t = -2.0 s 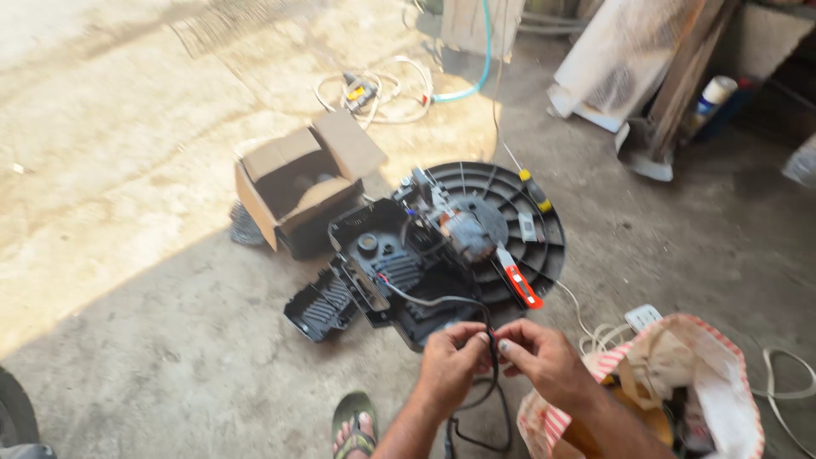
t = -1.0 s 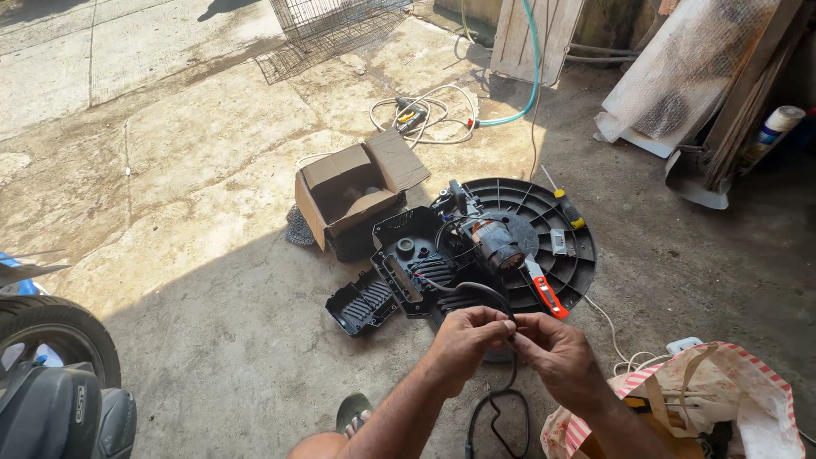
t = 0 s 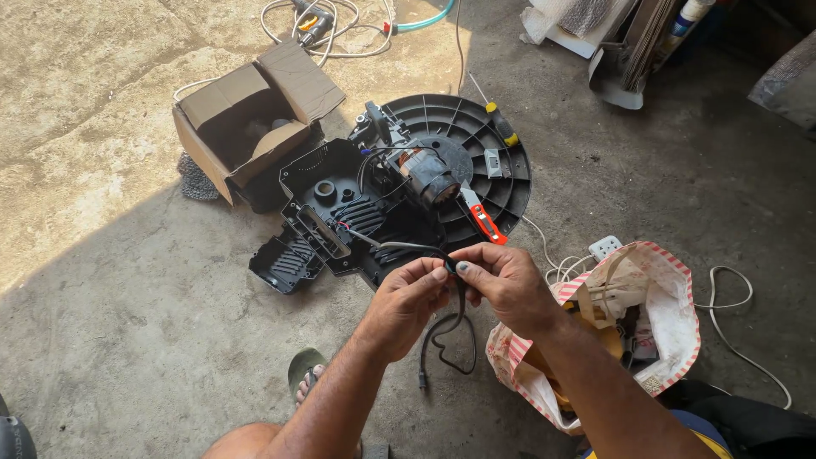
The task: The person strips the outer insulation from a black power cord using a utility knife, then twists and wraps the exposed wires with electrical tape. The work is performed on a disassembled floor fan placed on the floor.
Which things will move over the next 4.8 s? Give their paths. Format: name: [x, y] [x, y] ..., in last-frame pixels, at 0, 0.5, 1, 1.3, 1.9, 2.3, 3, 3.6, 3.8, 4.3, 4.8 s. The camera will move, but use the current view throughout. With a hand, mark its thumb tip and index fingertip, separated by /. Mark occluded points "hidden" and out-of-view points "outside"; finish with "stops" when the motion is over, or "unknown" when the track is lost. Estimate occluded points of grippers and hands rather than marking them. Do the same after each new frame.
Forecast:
black power cord: [456, 275] [445, 277] [451, 273] [441, 270] [441, 272] [453, 277] [457, 286] [461, 280] [454, 274] [449, 274] [446, 273]
left hand: [442, 268]/[451, 268] [442, 272]/[441, 274] [447, 272]/[449, 276] [416, 250]/[424, 251] [416, 247]/[427, 250] [446, 265]/[446, 256] [448, 282]/[444, 273] [454, 275]/[453, 274] [447, 270]/[452, 269] [442, 270]/[451, 271] [441, 275]/[446, 274]
right hand: [463, 269]/[449, 264] [451, 274]/[442, 266] [457, 272]/[448, 265] [450, 281]/[441, 270] [452, 277]/[441, 262] [457, 284]/[453, 268] [460, 282]/[451, 278] [466, 273]/[454, 276] [460, 267]/[449, 268] [456, 268]/[450, 264] [454, 271]/[448, 265]

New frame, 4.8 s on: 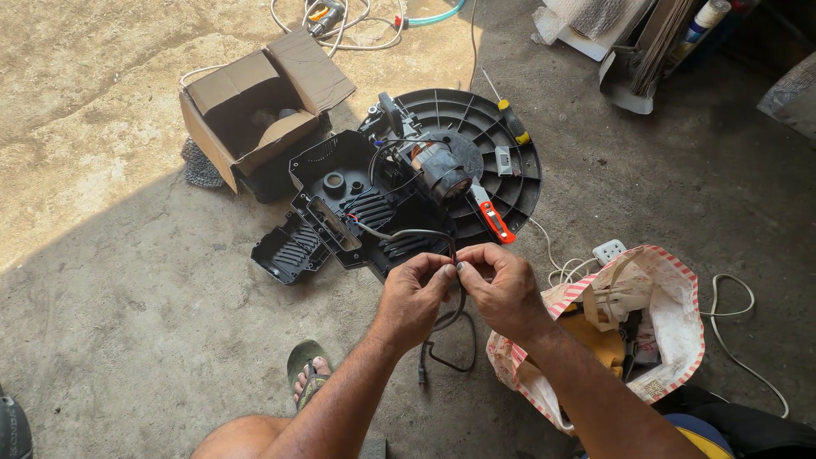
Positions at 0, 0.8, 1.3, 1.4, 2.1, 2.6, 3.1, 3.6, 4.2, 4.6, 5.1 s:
black power cord: [455, 268] [458, 275] [457, 281] [456, 282] [457, 288] [458, 289] [458, 290] [459, 290] [460, 290] [458, 289] [451, 285]

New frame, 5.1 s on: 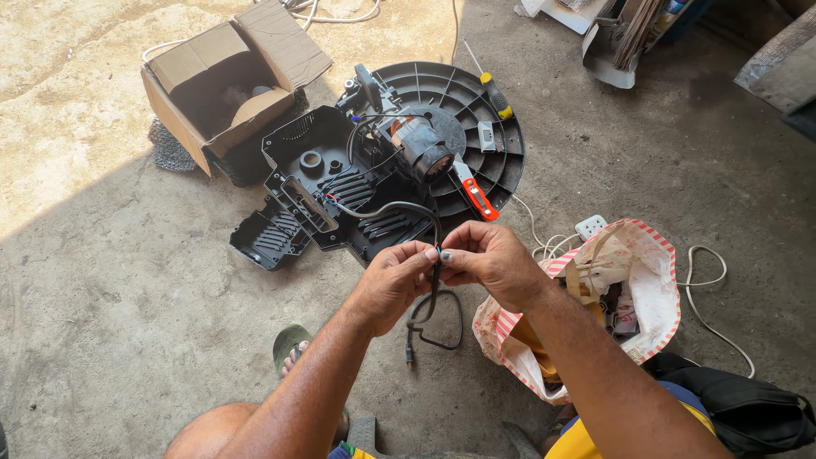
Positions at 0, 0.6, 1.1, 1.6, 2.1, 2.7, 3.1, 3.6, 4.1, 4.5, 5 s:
left hand: [432, 251]/[440, 257] [434, 247]/[439, 253] [431, 249]/[443, 249] [428, 244]/[438, 250] [429, 245]/[439, 248] [436, 248]/[440, 251] [434, 249]/[441, 255] [432, 249]/[438, 249] [433, 257]/[438, 256] [438, 266]/[440, 268] [439, 263]/[438, 273]

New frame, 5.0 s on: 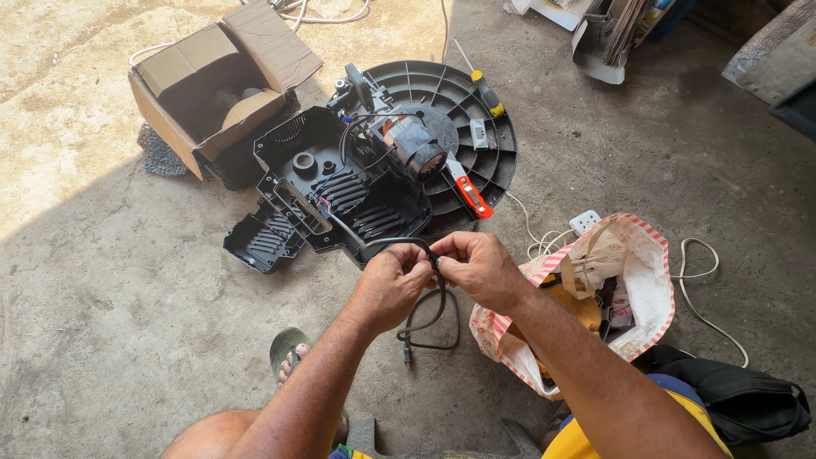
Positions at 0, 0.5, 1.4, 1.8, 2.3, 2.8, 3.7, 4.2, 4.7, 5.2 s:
black power cord: [436, 268] [436, 266] [440, 264] [443, 264] [439, 266] [435, 265] [450, 258] [431, 258] [427, 255] [403, 262]
left hand: [433, 262]/[431, 272] [430, 258]/[433, 265] [425, 249]/[433, 256] [429, 253]/[438, 254] [434, 254]/[436, 260] [424, 253]/[431, 257] [433, 250]/[443, 251] [419, 237]/[423, 245] [413, 229]/[416, 228] [401, 231]/[399, 233]
right hand: [439, 260]/[430, 256] [438, 259]/[432, 256] [446, 250]/[437, 246] [447, 248]/[438, 245] [442, 251]/[436, 248] [439, 258]/[435, 244] [451, 266]/[443, 237] [438, 278]/[423, 246] [434, 286]/[421, 265] [439, 338]/[432, 288]

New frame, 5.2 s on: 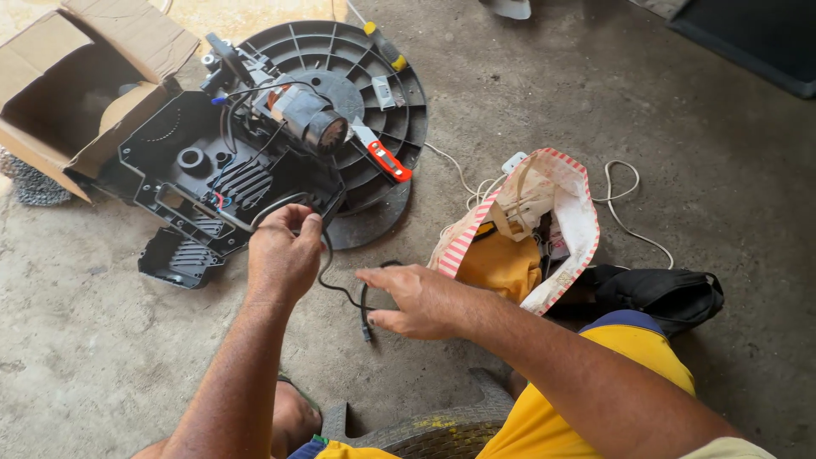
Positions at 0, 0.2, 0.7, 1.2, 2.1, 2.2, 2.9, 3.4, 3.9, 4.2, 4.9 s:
black power cord: [329, 249] [324, 248] [332, 253] [341, 241] [311, 253] stops
red-and-white striped tote bag: [520, 240] [520, 240] [520, 240] [534, 252] [555, 288] [567, 308] [577, 261] [519, 236] [495, 217] stops
yellow cloth bag: [501, 265] [501, 265] [501, 265] [501, 265] [501, 265] [501, 265] [501, 265] [479, 265] [509, 227] [485, 205] [477, 208]
left hand: [314, 217]/[314, 220] [310, 217]/[307, 218] [320, 240]/[326, 243] [338, 265]/[326, 256] [467, 402]/[464, 358] [484, 411]/[502, 372] [440, 366]/[433, 336] [476, 294]/[468, 294] [511, 201]/[510, 207] [487, 235]/[472, 224] [418, 216]/[430, 216]
right hand: [373, 320]/[360, 270] [416, 350]/[400, 308] [493, 325]/[476, 293] [494, 311]/[486, 280] [501, 372]/[467, 341] [498, 380]/[470, 352] [615, 274]/[605, 242] [546, 247]/[541, 226] [496, 247]/[505, 251] [499, 214]/[488, 223] [497, 255]/[497, 218]

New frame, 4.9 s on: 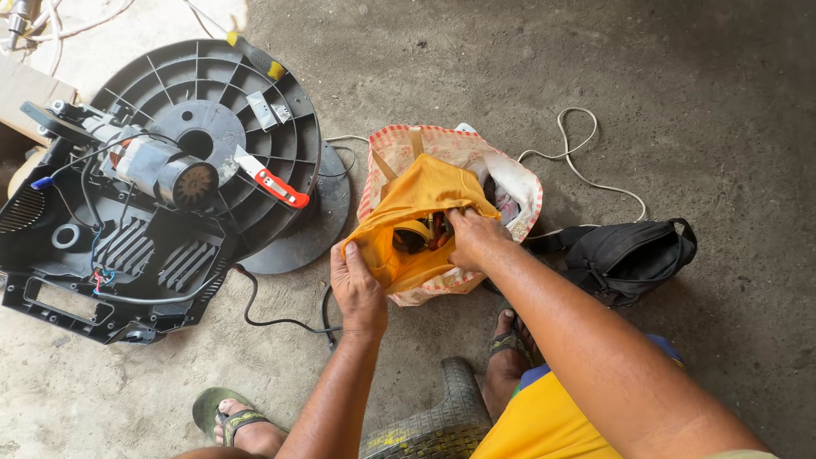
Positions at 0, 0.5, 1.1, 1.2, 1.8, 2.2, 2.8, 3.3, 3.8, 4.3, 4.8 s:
yellow cloth bag: [416, 219] [419, 205] [419, 207] [419, 207] [435, 220] [432, 247] [437, 281] stops
roll of cream tape: hidden hidden [431, 221] [431, 221] [469, 238] [477, 243] [426, 300] [357, 323] [286, 319] [262, 315] [271, 323]
left hand: [351, 242]/[366, 237] [359, 225]/[379, 229] [350, 238]/[370, 243] [356, 239]/[375, 245] [384, 257]/[398, 268] [397, 272]/[407, 278] [372, 286]/[379, 262] [311, 288]/[377, 292] [249, 269]/[310, 272] [217, 278]/[288, 265] [286, 327]/[279, 314]
right hand: [462, 256]/[458, 212] [429, 191]/[427, 190] [423, 197]/[417, 181] [434, 191]/[428, 176] [481, 240]/[479, 237] [481, 253]/[481, 236] [447, 318]/[435, 300] [391, 355]/[360, 326] [330, 333]/[298, 309] [313, 339]/[276, 298] [307, 336]/[284, 300]

